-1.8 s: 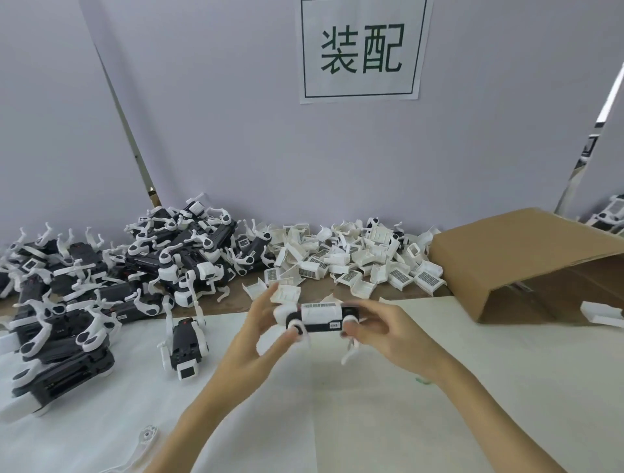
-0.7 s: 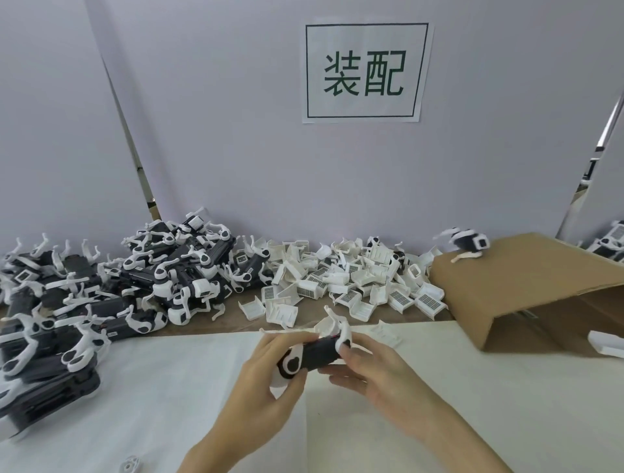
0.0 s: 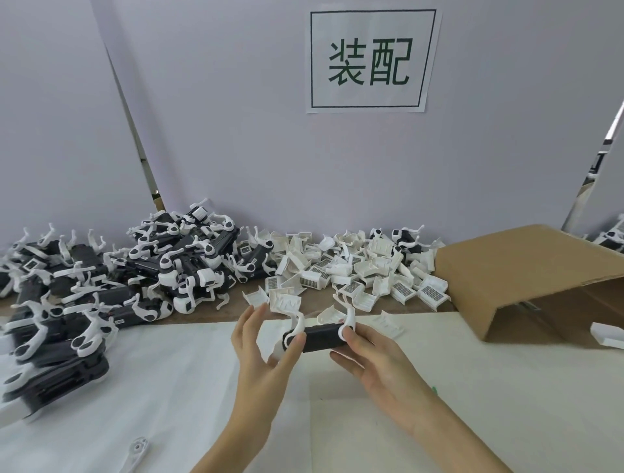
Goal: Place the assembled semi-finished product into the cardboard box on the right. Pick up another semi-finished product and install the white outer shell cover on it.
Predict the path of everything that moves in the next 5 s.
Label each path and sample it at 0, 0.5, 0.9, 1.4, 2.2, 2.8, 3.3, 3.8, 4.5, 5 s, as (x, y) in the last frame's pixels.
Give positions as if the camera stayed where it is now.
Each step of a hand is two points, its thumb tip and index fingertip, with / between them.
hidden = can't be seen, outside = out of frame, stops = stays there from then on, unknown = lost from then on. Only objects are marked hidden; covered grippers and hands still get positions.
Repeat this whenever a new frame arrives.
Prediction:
black and white robot dog toy: (318, 337) (320, 338) (324, 336) (318, 347) (330, 343) (323, 336) (342, 353) (325, 339) (344, 358) (306, 332)
left hand: (303, 336)/(273, 302) (303, 369)/(302, 310) (291, 324)/(300, 314) (329, 345)/(312, 334) (331, 366)/(314, 312) (316, 356)/(300, 305) (313, 369)/(326, 310) (309, 340)/(310, 325) (349, 402)/(335, 323) (307, 338)/(291, 319)
right hand: (343, 330)/(330, 329) (368, 345)/(340, 313) (344, 335)/(338, 315) (321, 365)/(314, 327) (335, 360)/(336, 317) (348, 348)/(345, 306) (356, 326)/(338, 342) (347, 331)/(337, 318) (365, 320)/(351, 350) (332, 346)/(331, 317)

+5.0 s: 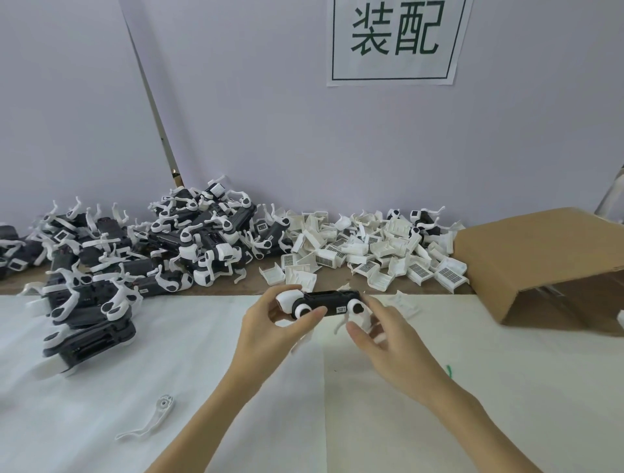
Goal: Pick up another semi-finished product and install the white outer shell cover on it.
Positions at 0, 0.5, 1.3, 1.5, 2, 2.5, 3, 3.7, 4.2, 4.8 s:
black and white robot dog toy: (325, 303) (342, 312) (284, 336) (297, 315) (325, 314) (327, 319) (337, 333) stops
white shell cover with grid panel: (405, 305) (405, 305) (405, 305) (405, 305) (400, 302) (373, 304) (388, 296) (339, 328) (336, 325) (338, 323)
left hand: (323, 311)/(308, 293) (330, 305)/(332, 280) (224, 275)/(268, 307) (253, 272)/(283, 288) (324, 310)/(301, 301) (327, 309)/(305, 305) (300, 300)/(313, 317) (301, 299)/(315, 316) (302, 297)/(317, 315) (302, 297)/(323, 319)
right hand: (349, 321)/(348, 293) (364, 314)/(339, 323) (305, 366)/(314, 312) (318, 343)/(327, 295) (393, 321)/(387, 307) (369, 316)/(366, 297) (385, 297)/(373, 284) (330, 353)/(331, 306) (332, 354)/(335, 312) (339, 345)/(335, 307)

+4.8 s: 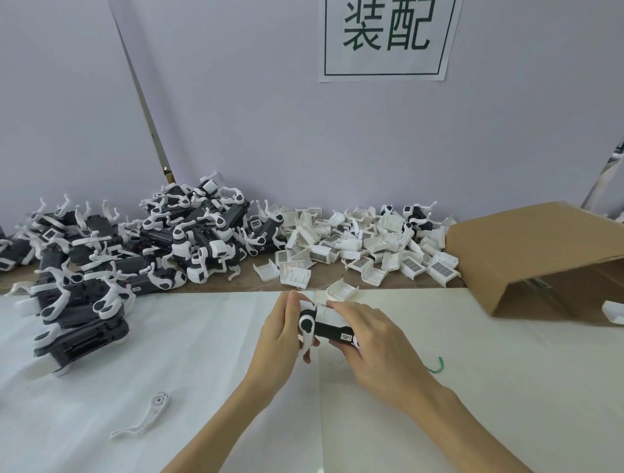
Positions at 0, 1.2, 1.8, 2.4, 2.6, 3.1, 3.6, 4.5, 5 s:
black and white robot dog toy: (330, 330) (331, 334) (330, 333) (337, 322) (340, 320) (334, 311) (329, 315) (336, 338) (335, 342)
white shell cover with grid panel: (332, 317) (335, 323) (336, 323) (343, 320) (349, 323) (340, 319) (326, 320) (329, 346) (327, 350)
left hand: (296, 292)/(317, 314) (313, 295)/(322, 315) (310, 294)/(319, 315) (311, 297)/(325, 299) (331, 312)/(323, 289) (333, 317)/(319, 277) (335, 324)/(327, 311) (334, 345)/(331, 326) (346, 347)/(330, 331)
right hand: (333, 339)/(330, 302) (324, 341)/(324, 303) (320, 340)/(327, 301) (329, 339)/(328, 304) (328, 340)/(341, 308) (334, 319)/(334, 307) (345, 318)/(349, 285) (346, 318)/(331, 316) (346, 322)/(330, 324)

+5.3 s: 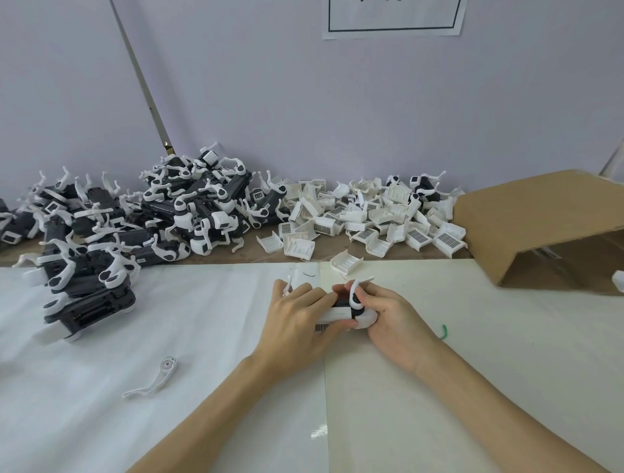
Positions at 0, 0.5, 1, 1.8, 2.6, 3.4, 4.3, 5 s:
black and white robot dog toy: (339, 309) (329, 302) (332, 301) (341, 276) (336, 295) (334, 295) (325, 288) (323, 294)
white shell cover with grid panel: (333, 317) (319, 304) (323, 305) hidden (338, 294) (335, 293) (334, 283) (333, 292)
left hand: (351, 313)/(330, 308) (331, 308)/(329, 288) (333, 302)/(330, 294) (347, 295)/(327, 248) (318, 261)/(316, 278) (310, 259)/(312, 277) (296, 254)/(305, 269) (320, 276)/(311, 270)
right hand: (352, 287)/(337, 289) (331, 307)/(333, 292) (334, 302)/(336, 292) (337, 299)/(341, 267) (325, 306)/(323, 277) (320, 308)/(322, 279) (320, 304)/(322, 268) (319, 300)/(313, 285)

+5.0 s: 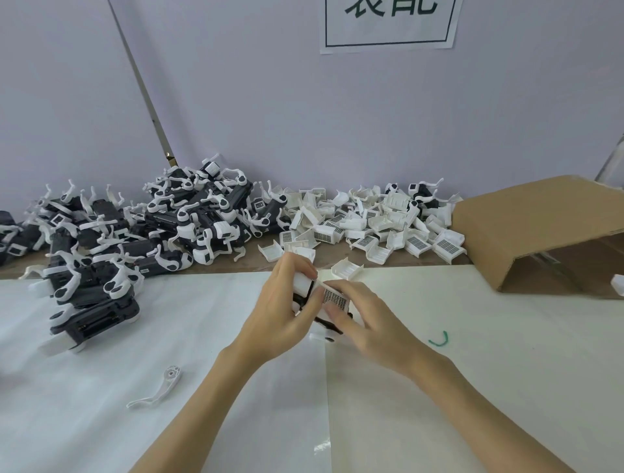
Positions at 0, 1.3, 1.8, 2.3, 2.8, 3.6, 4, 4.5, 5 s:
black and white robot dog toy: (324, 302) (334, 293) (334, 297) (329, 298) (338, 299) (335, 295) (337, 288) (337, 294) (341, 302)
white shell cover with grid panel: (333, 299) (341, 296) (341, 304) (328, 289) (346, 291) (336, 287) (341, 283) (345, 297) (348, 306)
left hand: (321, 284)/(312, 278) (330, 303)/(326, 268) (331, 296)/(333, 272) (307, 264)/(313, 278) (337, 308)/(337, 279) (327, 298)/(323, 277) (337, 302)/(319, 252) (329, 301)/(324, 270) (338, 296)/(333, 273)
right hand: (320, 308)/(314, 293) (342, 295)/(340, 278) (340, 301)/(344, 289) (340, 306)/(332, 275) (335, 314)/(337, 285) (340, 309)/(348, 288) (349, 307)/(345, 273) (339, 302)/(343, 287) (345, 300)/(334, 292)

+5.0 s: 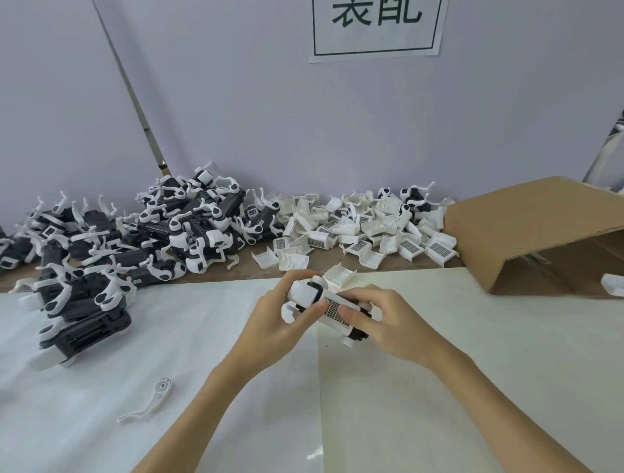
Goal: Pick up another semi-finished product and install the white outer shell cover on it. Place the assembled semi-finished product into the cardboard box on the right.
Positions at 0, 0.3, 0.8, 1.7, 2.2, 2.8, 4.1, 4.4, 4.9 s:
black and white robot dog toy: (332, 309) (329, 312) (338, 290) (323, 291) (319, 300) (600, 162) hidden hidden hidden
white shell cover with grid panel: (339, 312) (337, 305) (350, 279) (324, 281) (320, 300) (587, 167) hidden hidden hidden
black and white robot dog toy: (208, 244) (208, 244) (208, 244) (208, 244) (208, 244) (208, 244) (267, 261) (323, 283) (332, 288)
left hand: (329, 302)/(323, 280) (327, 304)/(313, 292) (335, 295)/(318, 285) (300, 273)/(312, 297) (310, 328)/(303, 282) (276, 290)/(278, 280) (270, 277)/(258, 269) (320, 296)/(307, 281) (322, 288)/(319, 277)
right hand: (336, 306)/(325, 299) (343, 293)/(329, 294) (347, 306)/(336, 283) (349, 282)/(335, 301) (340, 322)/(338, 275) (449, 197)/(405, 213) (372, 266)/(352, 273) (344, 299)/(341, 250) (354, 270)/(350, 273)

